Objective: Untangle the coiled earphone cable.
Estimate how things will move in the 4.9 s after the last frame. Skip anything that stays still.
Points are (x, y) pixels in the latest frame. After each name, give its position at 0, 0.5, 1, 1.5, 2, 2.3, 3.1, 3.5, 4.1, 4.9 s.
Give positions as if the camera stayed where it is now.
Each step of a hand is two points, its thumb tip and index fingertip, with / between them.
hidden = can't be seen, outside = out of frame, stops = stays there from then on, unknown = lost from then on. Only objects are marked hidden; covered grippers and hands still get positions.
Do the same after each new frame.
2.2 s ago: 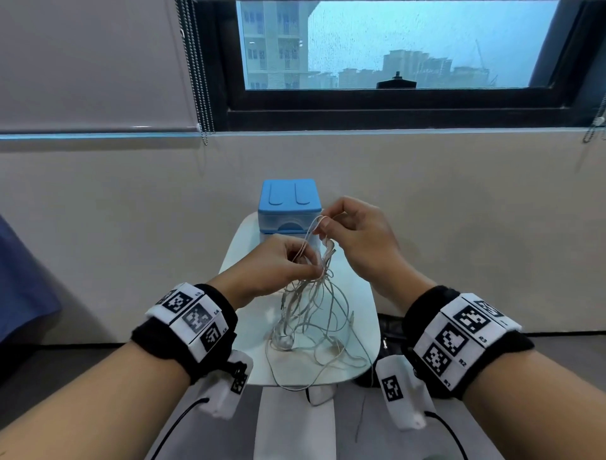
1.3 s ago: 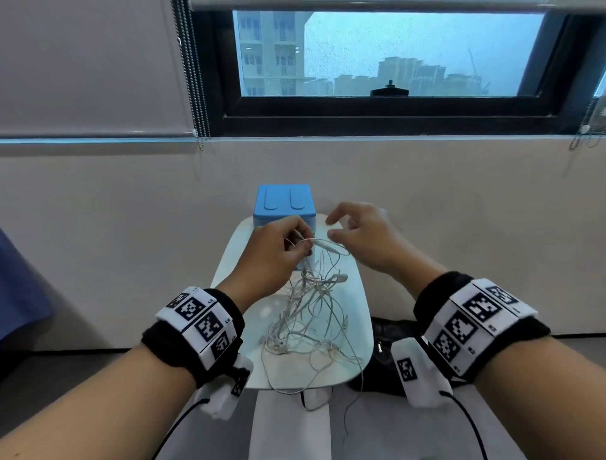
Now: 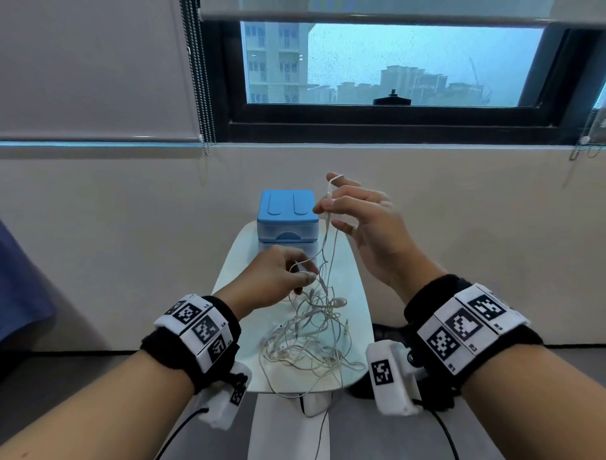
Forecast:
tangled bunch of white earphones: (309, 332) (309, 336) (309, 338) (309, 341) (311, 338) (311, 338) (311, 338) (312, 324) (318, 340) (316, 343)
white earphone cable: (329, 228) (333, 228) (337, 227) (315, 218) (270, 219) (263, 220) (298, 211) (334, 218) (383, 218) (330, 207)
left hand: (314, 275)/(317, 274) (323, 279)/(324, 276) (312, 278)/(313, 282) (306, 243)/(315, 223) (303, 193)/(311, 195) (317, 215)/(294, 172) (310, 164)/(320, 144) (330, 269)/(339, 267) (304, 324)/(334, 310) (307, 223)/(313, 238)
right hand: (324, 205)/(318, 208) (335, 193)/(331, 202) (345, 185)/(344, 197) (309, 200)/(294, 175) (314, 236)/(310, 242) (325, 190)/(318, 209) (312, 236)/(311, 261) (314, 168)/(305, 181) (368, 163)/(366, 145) (356, 279)/(356, 281)

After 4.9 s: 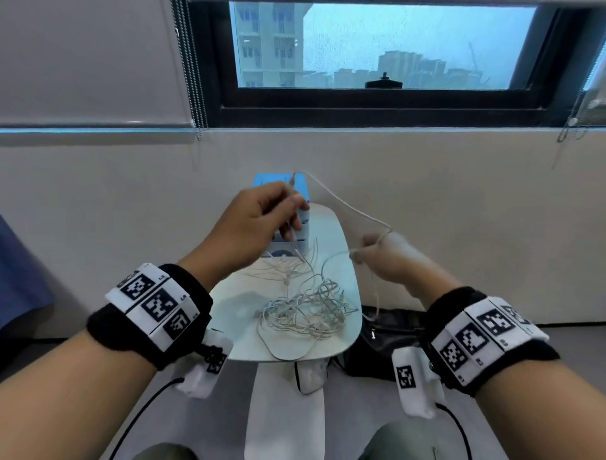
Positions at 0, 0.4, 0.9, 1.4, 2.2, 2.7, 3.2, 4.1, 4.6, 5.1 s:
tangled bunch of white earphones: (307, 313) (307, 313) (307, 313) (307, 313) (309, 304) (307, 318) (299, 317) (297, 318) (303, 323) (307, 326)
white earphone cable: (317, 185) (308, 144) (340, 188) (338, 221) (345, 187) (302, 284) (307, 291) (296, 285) (306, 298) (307, 295)
left hand: (294, 200)/(301, 214) (295, 154)/(306, 172) (325, 181)/(325, 202) (297, 195)/(302, 168) (299, 284)/(301, 264) (296, 297)/(298, 292) (282, 294)/(294, 292) (275, 279)/(281, 285) (296, 308)/(301, 299) (295, 308)/(298, 308)
right hand: (343, 254)/(343, 256) (349, 300)/(350, 285) (323, 182)/(309, 225) (317, 185)/(308, 204) (377, 147)/(352, 137) (306, 277)/(297, 278) (307, 298)/(306, 297) (310, 296)/(308, 297) (314, 300)/(307, 299) (313, 310)/(308, 310)

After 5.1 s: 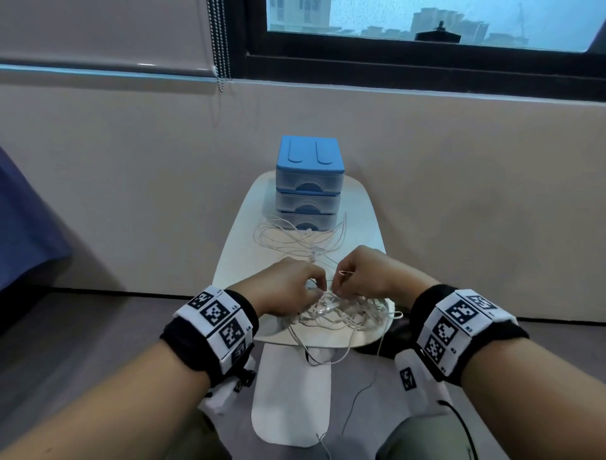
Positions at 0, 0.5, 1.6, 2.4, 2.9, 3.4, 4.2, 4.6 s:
tangled bunch of white earphones: (336, 311) (345, 292) (328, 289) (330, 289) (331, 290) (327, 288) stops
white earphone cable: (336, 277) (338, 246) (344, 227) (335, 222) (332, 231) (329, 221) (325, 212) (324, 211)
left hand: (323, 289)/(326, 290) (316, 270)/(332, 264) (327, 263)/(321, 256) (326, 270)/(321, 268) (326, 278)/(324, 276) (318, 264)/(320, 259) (342, 240)/(333, 237) (323, 240)/(317, 238)
right hand: (341, 292)/(335, 292) (335, 236)/(337, 246) (359, 207)/(358, 217) (346, 197)/(343, 208) (335, 213)/(336, 225) (340, 202)/(341, 207) (332, 198)/(334, 204) (334, 201)/(335, 205)

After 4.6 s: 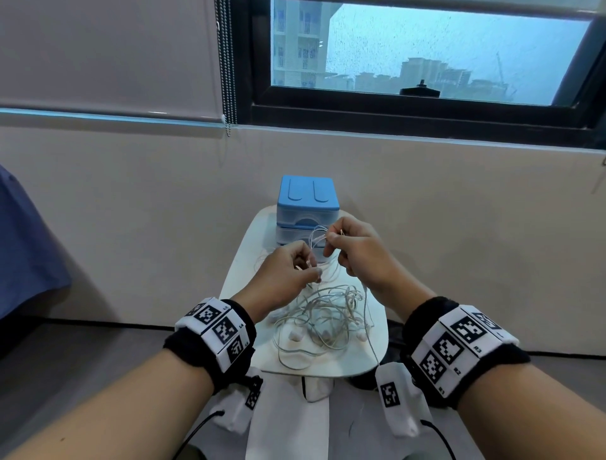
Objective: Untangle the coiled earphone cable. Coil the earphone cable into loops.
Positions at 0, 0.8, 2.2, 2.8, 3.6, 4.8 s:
white earphone cable: (320, 245) (324, 250) (317, 215) (312, 228) (308, 239) (331, 220)
left hand: (319, 271)/(314, 269) (307, 269)/(317, 260) (312, 234)/(300, 242) (258, 254)/(267, 269) (352, 302)/(347, 269) (330, 164)/(333, 200)
right hand: (329, 236)/(330, 240) (347, 238)/(346, 247) (328, 220)/(315, 206) (388, 181)/(377, 202) (297, 178)/(314, 218) (361, 296)/(346, 275)

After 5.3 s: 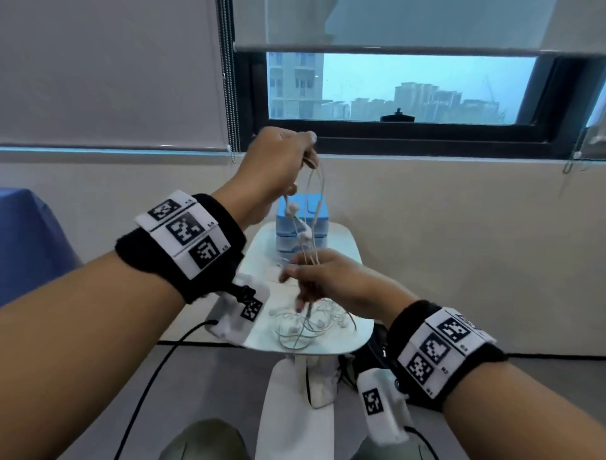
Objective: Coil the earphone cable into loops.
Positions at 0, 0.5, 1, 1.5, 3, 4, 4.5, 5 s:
tangled bunch of white earphones: (311, 323) (311, 323) (311, 323) (311, 323) (322, 313) (321, 315) (280, 298) (280, 269)
white earphone cable: (311, 213) (301, 216) (300, 239) (298, 236) (319, 274) stops
left hand: (311, 134)/(317, 165) (280, 213)/(283, 209) (282, 240)/(283, 246) (269, 246)/(272, 241) (314, 348)/(314, 318) (288, 313)/(288, 319) (256, 269)/(256, 267) (256, 232)/(249, 233)
right hand: (289, 270)/(286, 278) (349, 218)/(356, 240) (319, 244)/(316, 256) (330, 236)/(330, 246) (338, 314)/(343, 305) (347, 282)/(350, 306) (347, 277)/(353, 308) (348, 279)/(353, 310)

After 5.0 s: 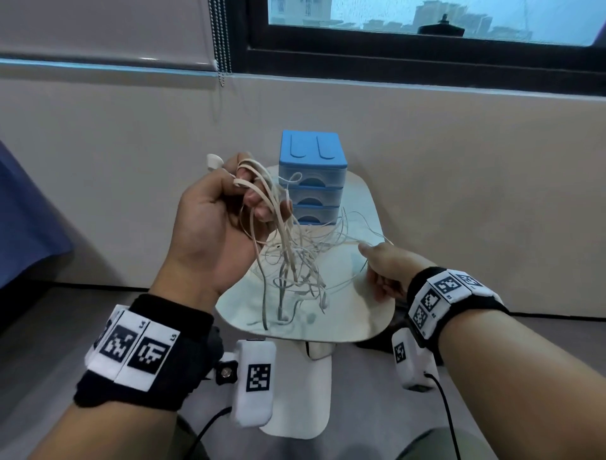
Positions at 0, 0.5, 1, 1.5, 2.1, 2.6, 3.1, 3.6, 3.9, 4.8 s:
tangled bunch of white earphones: (286, 247) (301, 265) (305, 264) (301, 287) (319, 296) (330, 277) (311, 273) (311, 273) (311, 273) (334, 264)
white flat earphone cable: hidden hidden hidden (278, 249) (269, 310) (250, 304) (254, 301) (285, 296) (318, 305) (338, 295)
left hand: (249, 188)/(238, 189) (275, 199)/(275, 196) (297, 195)/(302, 190) (295, 228)/(306, 211) (292, 280)/(296, 252) (265, 266)/(265, 237) (259, 272)/(263, 249) (277, 267)/(278, 254) (255, 256)/(264, 258) (303, 261)/(303, 260)
right hand: (365, 244)/(369, 282) (354, 258)/(368, 288) (374, 256)/(381, 259) (321, 308)/(307, 297) (333, 281)/(341, 291) (358, 245)/(351, 257) (335, 235)/(331, 222) (311, 314)/(322, 322) (398, 244)/(400, 286) (367, 295)/(366, 266)

